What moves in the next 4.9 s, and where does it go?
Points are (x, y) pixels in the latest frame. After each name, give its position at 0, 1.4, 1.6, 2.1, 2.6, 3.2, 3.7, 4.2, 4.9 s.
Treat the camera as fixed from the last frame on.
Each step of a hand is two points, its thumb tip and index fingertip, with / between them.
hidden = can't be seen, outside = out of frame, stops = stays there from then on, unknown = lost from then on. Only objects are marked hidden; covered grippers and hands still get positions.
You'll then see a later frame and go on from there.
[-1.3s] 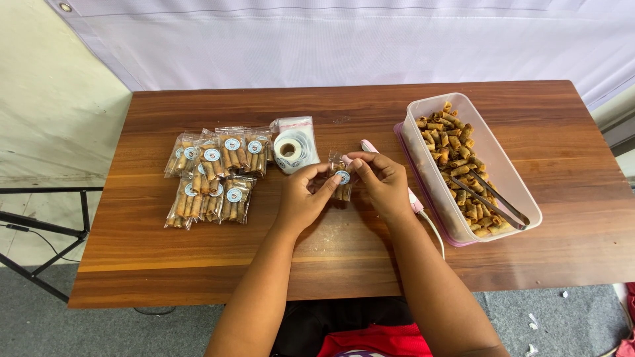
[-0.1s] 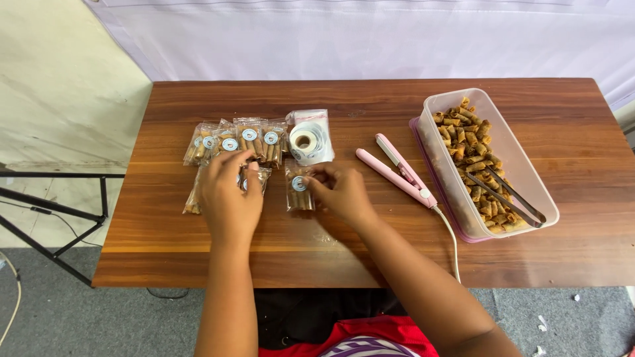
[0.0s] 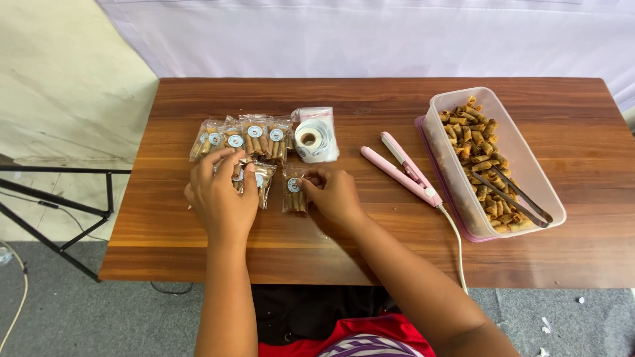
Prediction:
pink heat sealer iron: (405, 174) (405, 174) (401, 166) (395, 158) (391, 161) (407, 170) (413, 178) stops
left hand: (250, 169)/(242, 157) (310, 179)/(298, 156) (352, 187)/(345, 164) (380, 185)/(384, 173) (385, 187)/(385, 170) (355, 177)/(353, 167) (316, 161)/(312, 144) (312, 154)/(307, 146) (316, 160)/(309, 147)
right hand: (302, 182)/(304, 175) (357, 179)/(359, 171) (393, 185)/(400, 166) (401, 172)/(398, 162) (394, 170)/(388, 159) (403, 188)/(423, 166) (348, 167)/(347, 156) (336, 153)/(343, 154) (363, 149)/(364, 149)

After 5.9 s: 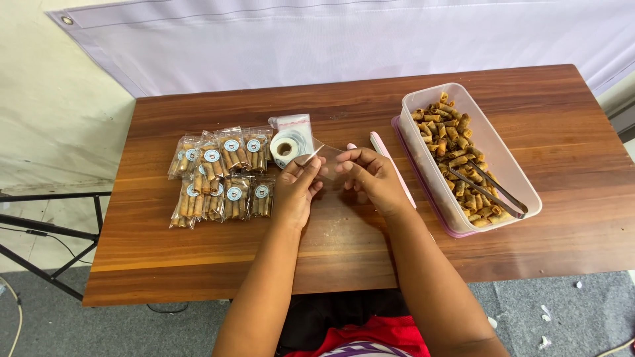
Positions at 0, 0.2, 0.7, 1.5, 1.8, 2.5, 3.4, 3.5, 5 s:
small clear plastic bag: (328, 163) (333, 162) (331, 163) (328, 164) (325, 168) (328, 168) (319, 163) (319, 161) (355, 166)
metal tongs: (490, 190) (490, 190) (490, 190) (490, 190) (490, 190) (490, 190) (490, 190) (490, 190) (457, 172)
left hand: (319, 161)/(316, 157) (324, 164)/(320, 158) (319, 162)/(317, 157) (318, 161)/(317, 163) (319, 164)/(319, 167) (320, 169)/(314, 149) (311, 162)/(308, 153) (310, 162)/(308, 153) (346, 168)/(345, 159)
right hand: (344, 166)/(341, 159) (341, 161)/(339, 158) (346, 163)/(343, 166) (350, 162)/(341, 157) (342, 174)/(337, 164) (342, 170)/(340, 172) (370, 148)/(365, 143) (380, 147)/(376, 139) (447, 178)/(459, 170)

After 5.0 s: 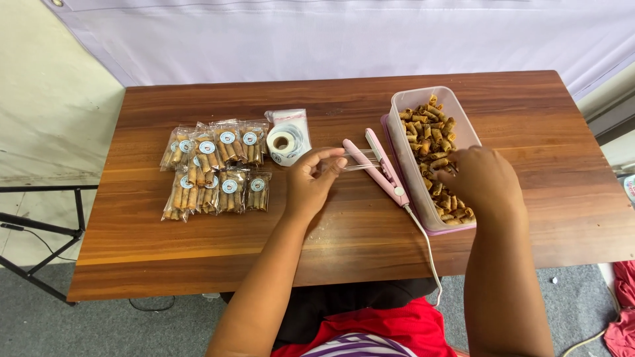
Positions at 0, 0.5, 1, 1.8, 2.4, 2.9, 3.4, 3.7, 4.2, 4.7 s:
small clear plastic bag: (352, 161) (390, 144) (380, 150) (378, 148) (376, 150) (382, 154) (378, 154) (380, 152) (379, 151) (365, 140)
metal tongs: (449, 169) (460, 145) (449, 142) (450, 140) (445, 150) (426, 157) (409, 154) (409, 153) (410, 152) (472, 155)
small fried spring roll: hidden hidden hidden (422, 140) (412, 152) (395, 159) (373, 159) (371, 158) (373, 157) (360, 149)
left hand: (344, 162)/(343, 154) (383, 146)/(382, 135) (375, 150)/(372, 139) (369, 149)/(368, 141) (366, 149)/(366, 140) (375, 153)/(372, 139) (372, 155)/(364, 134) (365, 147)/(366, 141) (367, 149)/(368, 136) (352, 144)/(353, 139)
right hand: (440, 174)/(450, 167) (452, 165)/(461, 145) (443, 157)/(446, 134) (461, 146)/(456, 138) (459, 155)/(445, 144) (436, 163)/(432, 153) (416, 163)/(414, 152) (414, 165)/(417, 151) (414, 159)/(418, 153) (478, 166)/(480, 152)

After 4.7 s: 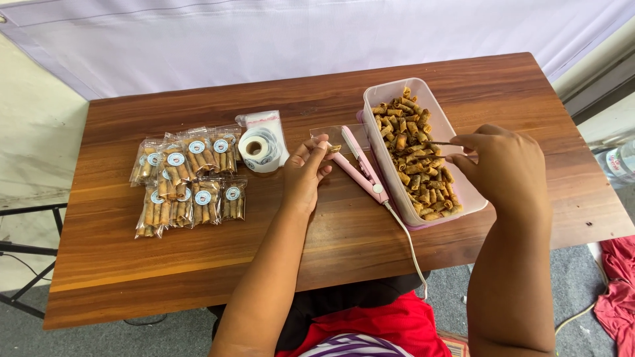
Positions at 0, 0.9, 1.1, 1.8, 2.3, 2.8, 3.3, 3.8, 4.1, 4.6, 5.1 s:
small clear plastic bag: (337, 140) (344, 143) (343, 144) (345, 143) (347, 146) (352, 148) stops
metal tongs: (443, 149) (434, 156) (431, 157) (433, 152) (413, 147) (373, 148) (374, 149) (376, 152) (375, 153) (448, 150) (442, 165)
small fried spring roll: (332, 149) (337, 151) (337, 152) (338, 152) (339, 154) (341, 157) (343, 158) stops
small fried spring roll: hidden hidden hidden (404, 152) (380, 147) (345, 149) (344, 150) stops
left hand: (323, 145)/(325, 139) (328, 146)/(331, 141) (328, 147)/(331, 143) (328, 147)/(331, 142) (330, 148)/(333, 143) (331, 149)/(336, 143) (337, 152)/(341, 144) (338, 151)/(338, 142) (340, 151)/(342, 144) (334, 151)/(338, 147) (338, 152)/(342, 149)
right hand: (452, 158)/(454, 144) (441, 161)/(442, 149) (443, 160)/(438, 150) (445, 156)/(443, 149) (424, 151)/(424, 140) (385, 153)/(388, 143) (387, 153)/(390, 144) (390, 160)/(389, 149) (388, 158)/(385, 148) (460, 156)/(460, 143) (453, 167)/(449, 162)

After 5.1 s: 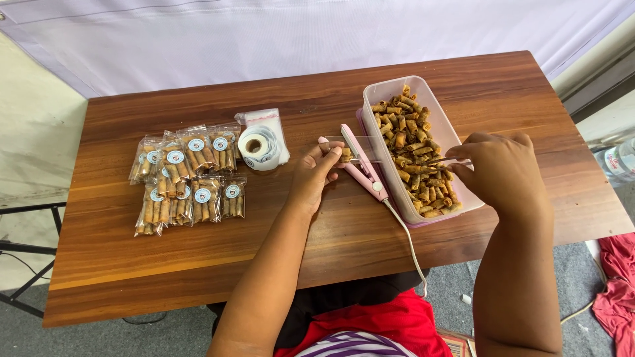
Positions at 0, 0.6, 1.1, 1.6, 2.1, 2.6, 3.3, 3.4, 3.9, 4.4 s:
metal tongs: (442, 163) (443, 153) (436, 141) (418, 140) (397, 144) (384, 140) (374, 149) stops
small fried spring roll: (416, 169) (411, 156) (401, 142) (386, 140) (368, 146) (354, 139) (346, 149) stops
right hand: (453, 164)/(449, 160) (453, 152)/(451, 149) (453, 144)/(452, 133) (435, 143)/(435, 134) (414, 148)/(414, 139) (399, 148)/(400, 139) (388, 151)/(389, 144) (386, 152)/(389, 143) (393, 150)/(395, 145) (386, 152)/(386, 143)

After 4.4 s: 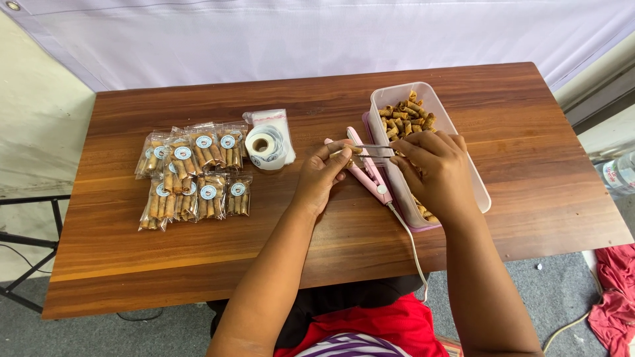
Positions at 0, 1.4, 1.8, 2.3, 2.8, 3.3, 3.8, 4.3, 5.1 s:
small clear plastic bag: (359, 154) (359, 155) (359, 154) (357, 151) (358, 152) (358, 154) (358, 153) (349, 144) (358, 151)
metal tongs: (381, 152) (380, 153) (381, 152) (381, 153) (383, 154) (382, 154) (381, 153) (414, 147) (424, 164)
small fried spring roll: (352, 150) (344, 147) (344, 143) (343, 142) (347, 144) (344, 144) (346, 145) (337, 138) (345, 145)
left hand: (348, 151)/(349, 142) (350, 152)/(348, 138) (343, 145)/(345, 137) (338, 143)/(342, 134) (344, 146)/(346, 134) (345, 148)/(345, 135) (347, 148)/(344, 138) (331, 140)/(334, 134) (337, 146)/(346, 141)
right hand: (393, 155)/(394, 147) (394, 155)/(391, 150) (391, 157)/(391, 149) (397, 161)/(398, 148) (398, 159)/(396, 152) (394, 159)/(392, 152) (393, 158)/(392, 149) (420, 154)/(418, 144) (438, 173)/(430, 158)

